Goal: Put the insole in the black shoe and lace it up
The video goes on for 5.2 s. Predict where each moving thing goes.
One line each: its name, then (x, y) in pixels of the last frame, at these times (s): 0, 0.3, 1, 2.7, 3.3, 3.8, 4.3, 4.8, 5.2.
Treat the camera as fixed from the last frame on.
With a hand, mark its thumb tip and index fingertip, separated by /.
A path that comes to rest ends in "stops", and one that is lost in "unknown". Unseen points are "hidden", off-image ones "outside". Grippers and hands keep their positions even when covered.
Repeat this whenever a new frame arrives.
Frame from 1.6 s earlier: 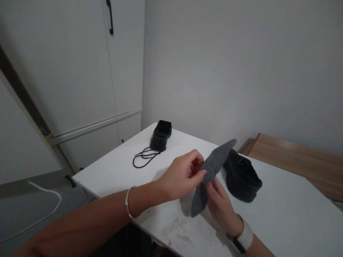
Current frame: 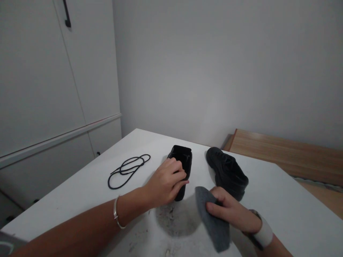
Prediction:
gray insole: hidden (209, 178) (206, 175) hidden hidden hidden hidden hidden (183, 198)
black leather shoe: (180, 170) (183, 186) (179, 191) (179, 193) (178, 190) (177, 192) (178, 186) (178, 187) (184, 191)
left hand: (187, 179)/(185, 182) (201, 203)/(203, 194) (180, 167)/(181, 154) (169, 166)/(179, 153) (169, 166)/(180, 153) (168, 166)/(180, 153) (173, 161)/(177, 163) (154, 143)/(156, 145) (130, 163)/(130, 160)

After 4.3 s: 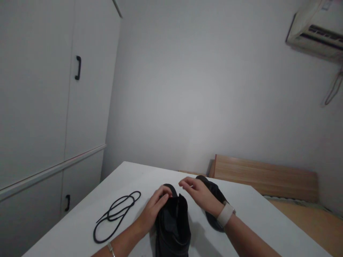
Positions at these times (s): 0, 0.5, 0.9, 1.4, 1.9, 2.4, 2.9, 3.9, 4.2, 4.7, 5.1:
black leather shoe: (173, 223) (173, 224) (179, 228) (180, 227) (180, 227) (180, 227) (180, 227) (180, 227) (180, 227) (181, 222) (180, 223)
black shoelace: (116, 214) (116, 214) (119, 213) (152, 212) (181, 190) (187, 178) (169, 197) (186, 197) (186, 197) (181, 198) (182, 194)
left hand: (167, 195)/(171, 197) (149, 179)/(150, 180) (120, 203)/(121, 201) (163, 190)/(160, 191) (168, 191)/(166, 190) (114, 167)/(113, 164) (133, 168)/(133, 162) (166, 205)/(169, 207) (167, 203)/(170, 206) (176, 203)/(176, 206) unknown
right hand: (182, 181)/(178, 189) (183, 197)/(185, 216) (185, 202)/(196, 220) (182, 202)/(180, 195) (200, 186)/(197, 189) (255, 184)/(263, 190) (225, 178)/(221, 178) (189, 204)/(190, 205) (190, 203)/(189, 205) (186, 200)/(182, 201) (189, 197)/(181, 201)

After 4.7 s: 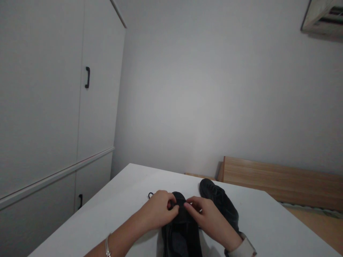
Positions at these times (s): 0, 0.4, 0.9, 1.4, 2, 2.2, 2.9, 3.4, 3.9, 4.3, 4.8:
black leather shoe: (181, 228) (181, 230) (183, 236) (183, 236) (183, 236) (183, 246) (180, 244) (181, 231) stops
black shoelace: (181, 203) (182, 199) (186, 196) (184, 196) (190, 193) (202, 191) (200, 178) (207, 202) (208, 196) (187, 201) (183, 205)
right hand: (187, 206)/(184, 206) (191, 202)/(183, 206) (187, 184)/(187, 184) (189, 188)/(187, 188) (212, 168)/(210, 169) (227, 147)/(226, 147) (228, 117)/(231, 117) (227, 136)/(232, 134) (237, 138)/(239, 137) (270, 168)/(272, 172) (216, 188)/(214, 188)

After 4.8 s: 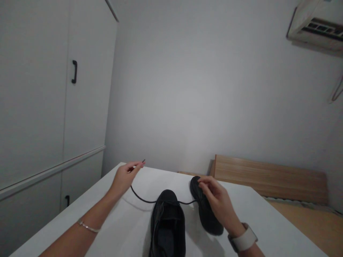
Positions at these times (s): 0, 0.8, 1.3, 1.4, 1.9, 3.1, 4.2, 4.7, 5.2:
left hand: (143, 166)/(142, 167) (152, 208)/(155, 211) (153, 208)/(155, 210) (153, 208)/(155, 210) (153, 207)/(154, 210) (154, 207)/(156, 211) (157, 205)/(160, 209) (162, 212)/(165, 210) (164, 211)/(169, 212)
right hand: (202, 184)/(201, 185) (183, 206)/(180, 211) (182, 206)/(181, 211) (183, 206)/(181, 212) (185, 208)/(183, 213) (184, 206)/(182, 212) (185, 208)/(181, 213) (181, 203)/(177, 208) (182, 204)/(172, 207)

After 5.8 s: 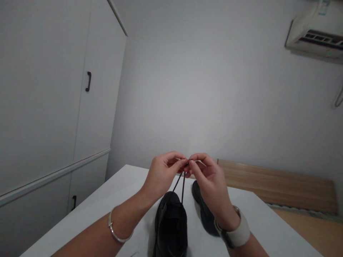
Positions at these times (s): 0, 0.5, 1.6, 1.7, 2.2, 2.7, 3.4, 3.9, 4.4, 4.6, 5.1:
black shoelace: (180, 186) (179, 186) (173, 202) (173, 204) (173, 202) (174, 203) (176, 201) (179, 193) (177, 194) (178, 195) (171, 207)
left hand: (190, 160)/(189, 163) (190, 165)/(190, 164) (162, 192)/(164, 195) (161, 197)/(163, 202) (163, 206)/(165, 210) (164, 208)/(168, 209) (169, 205)/(173, 206) (180, 172)/(181, 177) (184, 183)/(183, 182) (182, 182)/(182, 182) (158, 183)/(158, 185)
right hand: (192, 160)/(192, 160) (184, 167)/(181, 167) (189, 196)/(188, 200) (187, 202)/(187, 207) (185, 207)/(187, 215) (184, 209)/(180, 212) (185, 204)/(176, 205) (189, 176)/(186, 177) (181, 181)/(180, 177) (180, 182)/(178, 182) (202, 189)/(200, 190)

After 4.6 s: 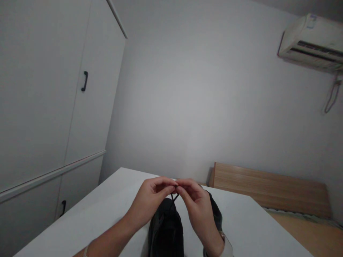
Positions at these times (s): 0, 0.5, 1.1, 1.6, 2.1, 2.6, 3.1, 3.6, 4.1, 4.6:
black shoelace: (173, 201) (167, 213) (171, 213) (170, 217) (171, 218) (173, 208) (174, 214) (174, 213) (177, 205) (177, 211)
left hand: (178, 186)/(178, 186) (153, 187)/(153, 189) (157, 219)/(161, 225) (159, 225)/(167, 225) (161, 220)/(167, 224) (182, 204)/(177, 208) (171, 210)/(178, 217) (163, 211)/(158, 216) (179, 211)/(175, 204) (181, 211)/(177, 212)
right hand: (176, 187)/(174, 186) (199, 193)/(197, 195) (182, 220)/(181, 226) (179, 227)/(172, 224) (180, 218)/(173, 222) (175, 193)/(174, 197) (175, 207)/(168, 205) (185, 209)/(184, 215) (185, 204)/(180, 211) (177, 208)/(175, 210)

